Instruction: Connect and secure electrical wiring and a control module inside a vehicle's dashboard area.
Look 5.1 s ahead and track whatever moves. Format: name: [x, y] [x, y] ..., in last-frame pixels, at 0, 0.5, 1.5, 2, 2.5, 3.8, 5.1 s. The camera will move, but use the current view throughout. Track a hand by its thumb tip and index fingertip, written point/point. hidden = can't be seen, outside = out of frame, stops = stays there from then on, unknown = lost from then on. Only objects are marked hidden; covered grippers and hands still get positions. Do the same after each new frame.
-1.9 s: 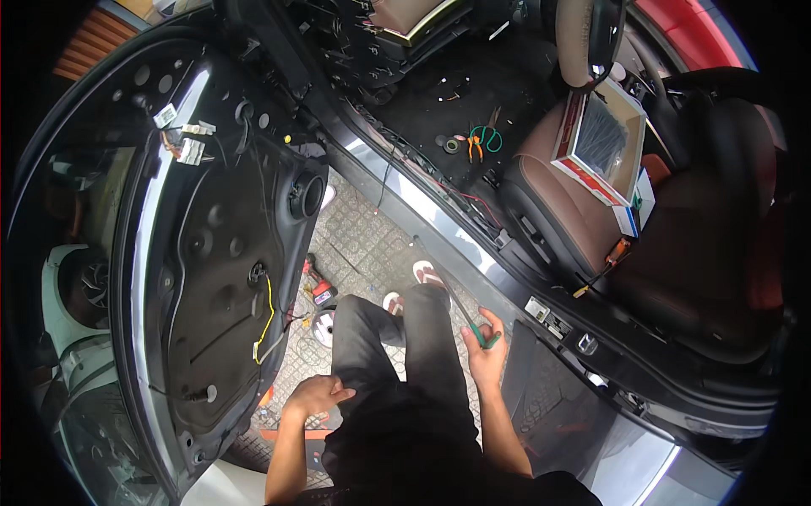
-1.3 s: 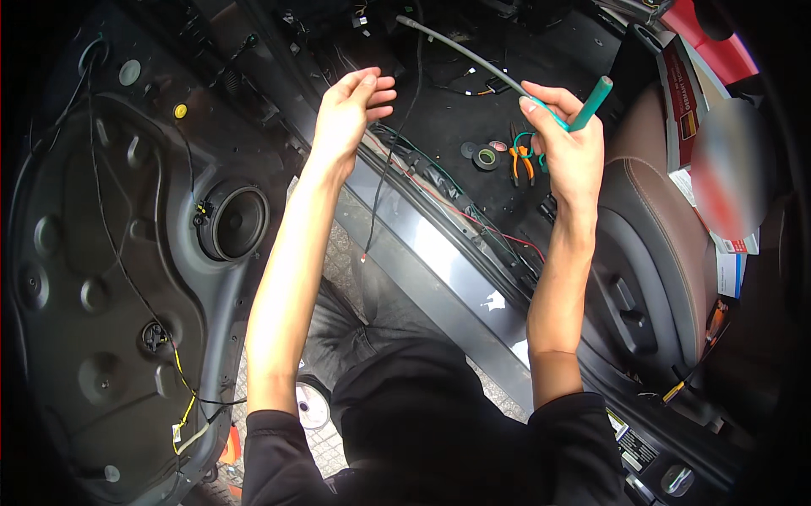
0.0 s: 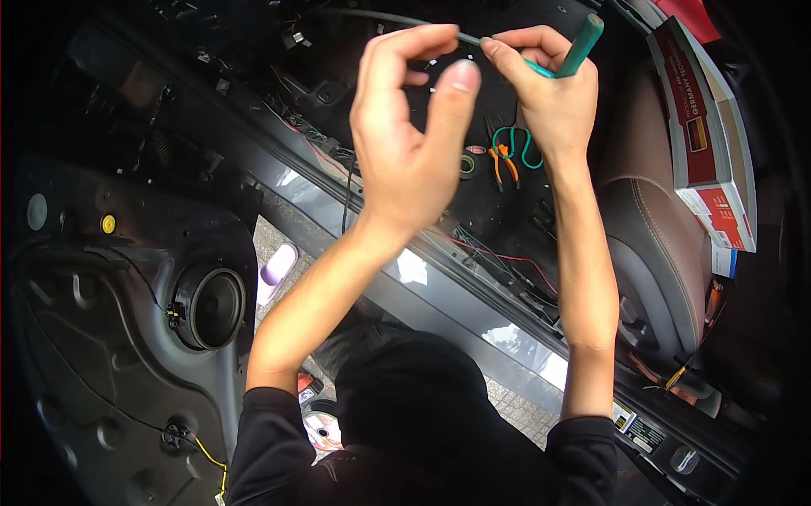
teal T-handle socket wrench: [522, 61] [486, 83] [497, 75] [496, 81] [504, 76] [472, 149] [472, 149]
black wrapped wiring harness: [350, 183] [350, 183] [350, 183] [350, 183] [350, 183] [375, 66] [308, 69]
left hand: [475, 74]/[431, 29] [544, 168]/[538, 143] [424, 53]/[438, 25] [408, 52]/[433, 16] [422, 50]/[423, 22] [310, 140]/[305, 119] [330, 207]/[331, 185]
right hand: [496, 50]/[497, 42] [509, 62]/[543, 81] [498, 39]/[509, 14] [471, 34]/[456, 28] [472, 37]/[454, 36] [343, 3]/outside outside

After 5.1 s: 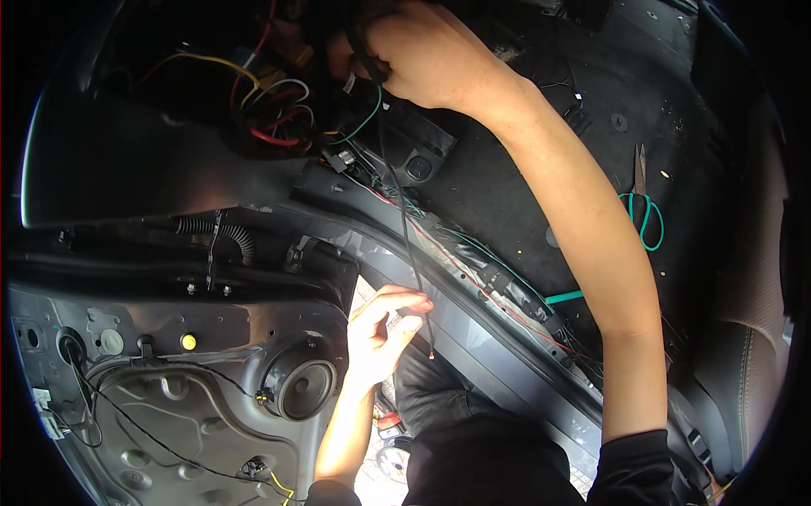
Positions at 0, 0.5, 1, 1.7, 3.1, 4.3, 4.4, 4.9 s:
teal T-handle socket wrench: [573, 295] [573, 295] [573, 295] [573, 295] [573, 295] [573, 295] [633, 308] [674, 456]
black wrapped wiring harness: [385, 152] [387, 147] [376, 132] [400, 143] [406, 142] [447, 204] stops
left hand: [421, 321]/[422, 298] [389, 263]/[383, 238] [414, 179]/[359, 122] [413, 153]/[342, 98] [401, 226]/[367, 180] [339, 264]/[338, 247] [369, 238]/[362, 201] [401, 143]/[332, 84]
right hand: [369, 53]/[361, 51] [371, 62]/[350, 60] [374, 76]/[353, 74] [390, 71]/[364, 70] [387, 72]/[361, 65] [562, 286]/[582, 246] [602, 259]/[618, 235] [607, 330]/[628, 307]

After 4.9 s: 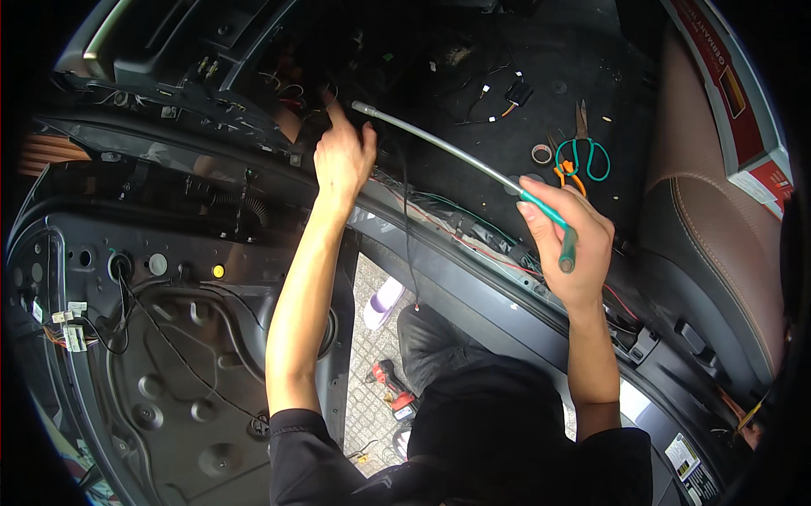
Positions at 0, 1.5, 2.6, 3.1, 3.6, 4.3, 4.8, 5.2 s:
teal T-handle socket wrench: [522, 194] [486, 156] [479, 117] [483, 121] [492, 121] [503, 102] [506, 100] [496, 103]
left hand: [369, 125]/[318, 92] [343, 120]/[300, 90] [366, 116]/[321, 88] [370, 116]/[331, 84] [376, 109]/[350, 85] [379, 102]/[368, 85] [379, 104]/[369, 93] [378, 104]/[352, 86]
right hand: [522, 207]/[527, 181] [474, 173]/[474, 141] [532, 133]/[536, 103] [547, 162]/[506, 102] [530, 135]/[551, 79] [562, 114]/[555, 88] [564, 138]/[566, 85] [552, 102]/[571, 69]

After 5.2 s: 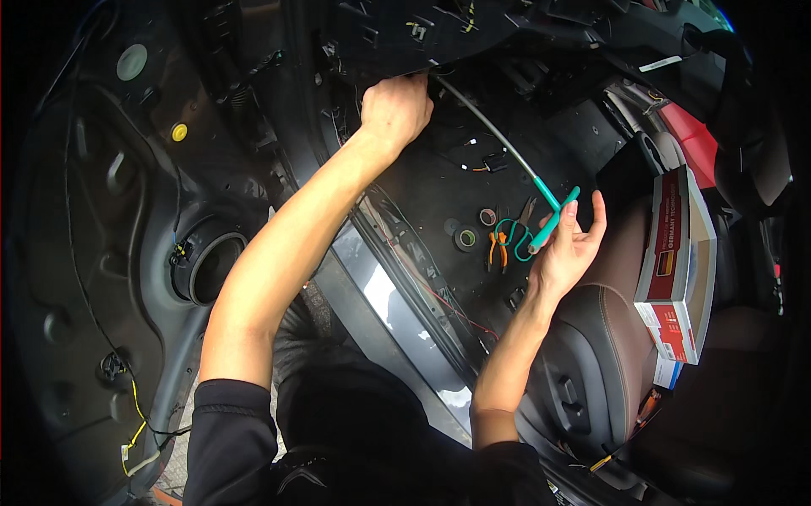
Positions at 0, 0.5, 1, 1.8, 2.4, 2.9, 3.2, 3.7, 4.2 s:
teal T-handle socket wrench: [536, 178] [533, 167] [533, 171] [521, 180] [528, 182] [527, 184] [528, 184] [521, 182] [514, 188]
left hand: [424, 97]/[416, 66] [416, 91]/[402, 41] [401, 138]/[398, 83] [403, 99]/[380, 43] [407, 94]/[387, 42] [414, 83]/[394, 40] [407, 83]/[390, 37] [407, 84]/[387, 38] [406, 94]/[393, 44]
right hand: [568, 204]/[585, 192] [546, 202]/[565, 192] [542, 214]/[564, 198] [521, 217]/[547, 205] [523, 222]/[548, 213] [520, 219]/[540, 213] [521, 218]/[543, 210] [513, 229]/[537, 211] [514, 227]/[544, 216]

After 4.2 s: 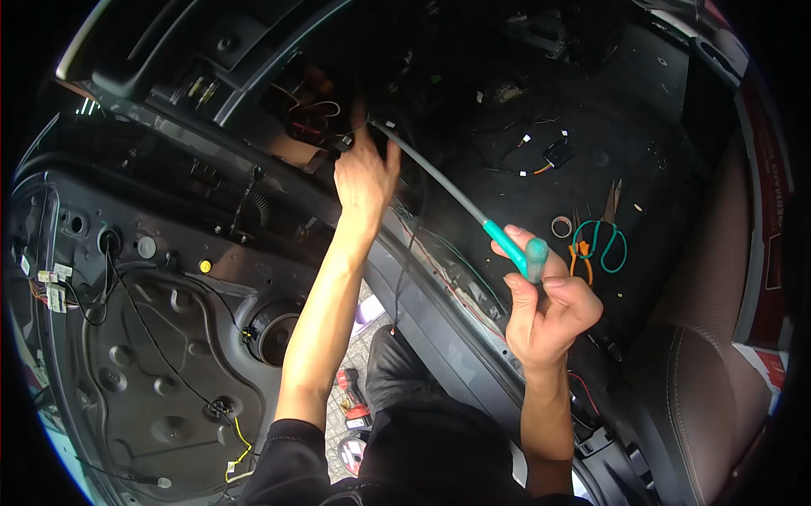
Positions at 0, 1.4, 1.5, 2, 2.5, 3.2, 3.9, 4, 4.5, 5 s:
teal T-handle socket wrench: [488, 224] [525, 244] [525, 245] [522, 243] [522, 242] [527, 227] [509, 205] [504, 205] [505, 209] [508, 217]
black wrapped wiring harness: hidden [423, 115] [423, 115] [389, 237] [382, 227] [414, 107] [398, 228] stops
left hand: [394, 138]/[350, 99] [388, 128]/[407, 124] [388, 128]/[407, 125] [384, 130]/[406, 134] [385, 130]/[405, 134] [385, 137]/[405, 132] [389, 145]/[368, 120] [386, 143]/[365, 120] [389, 149]/[367, 122] [392, 162]/[369, 139]
right hand: [508, 275]/[541, 252] [407, 116]/[390, 100] [409, 107]/[392, 96] [402, 99]/[390, 91] [399, 109]/[384, 98] [406, 120]/[386, 98] [383, 115]/[374, 95] [380, 114]/[373, 96] [388, 109]/[374, 87] [393, 115]/[375, 98]

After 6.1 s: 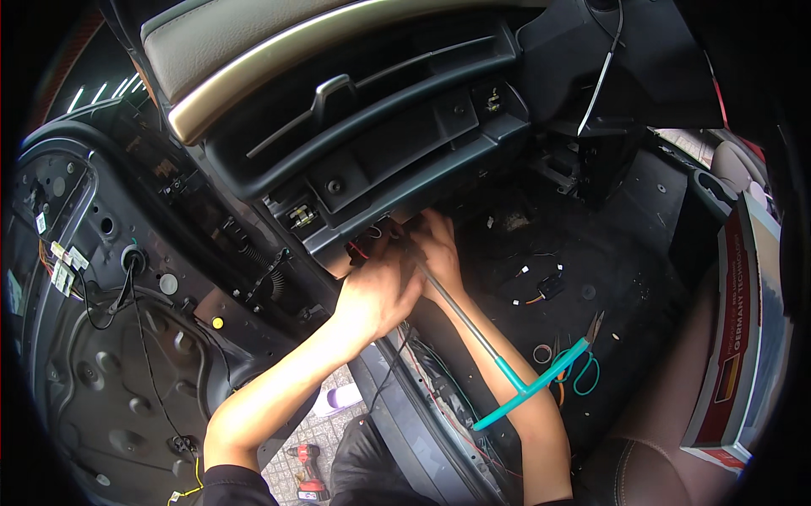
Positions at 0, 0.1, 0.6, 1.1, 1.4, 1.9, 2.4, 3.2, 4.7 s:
teal T-handle socket wrench: [497, 358] [500, 360] [502, 359] [508, 357] [502, 355] [495, 345] [524, 336] [552, 326] [566, 311]
black wrapped wiring harness: [405, 336] [404, 336] [402, 337] [394, 354] [402, 344] [412, 335] hidden hidden hidden
left hand: [419, 278]/[402, 253] [417, 277]/[400, 253] [421, 277]/[399, 248] [427, 278]/[406, 248] [423, 280]/[403, 246] [421, 273]/[396, 256] [444, 258]/[421, 231] [440, 250]/[441, 226] [447, 252]/[448, 232]
right hand: [404, 247]/[400, 226] [407, 248]/[399, 229] [412, 246]/[408, 226] [411, 245]/[409, 235] [410, 246]/[409, 230] [483, 257]/[503, 241] [543, 360]/[573, 359] [568, 368]/[591, 340] [595, 346]/[611, 322]

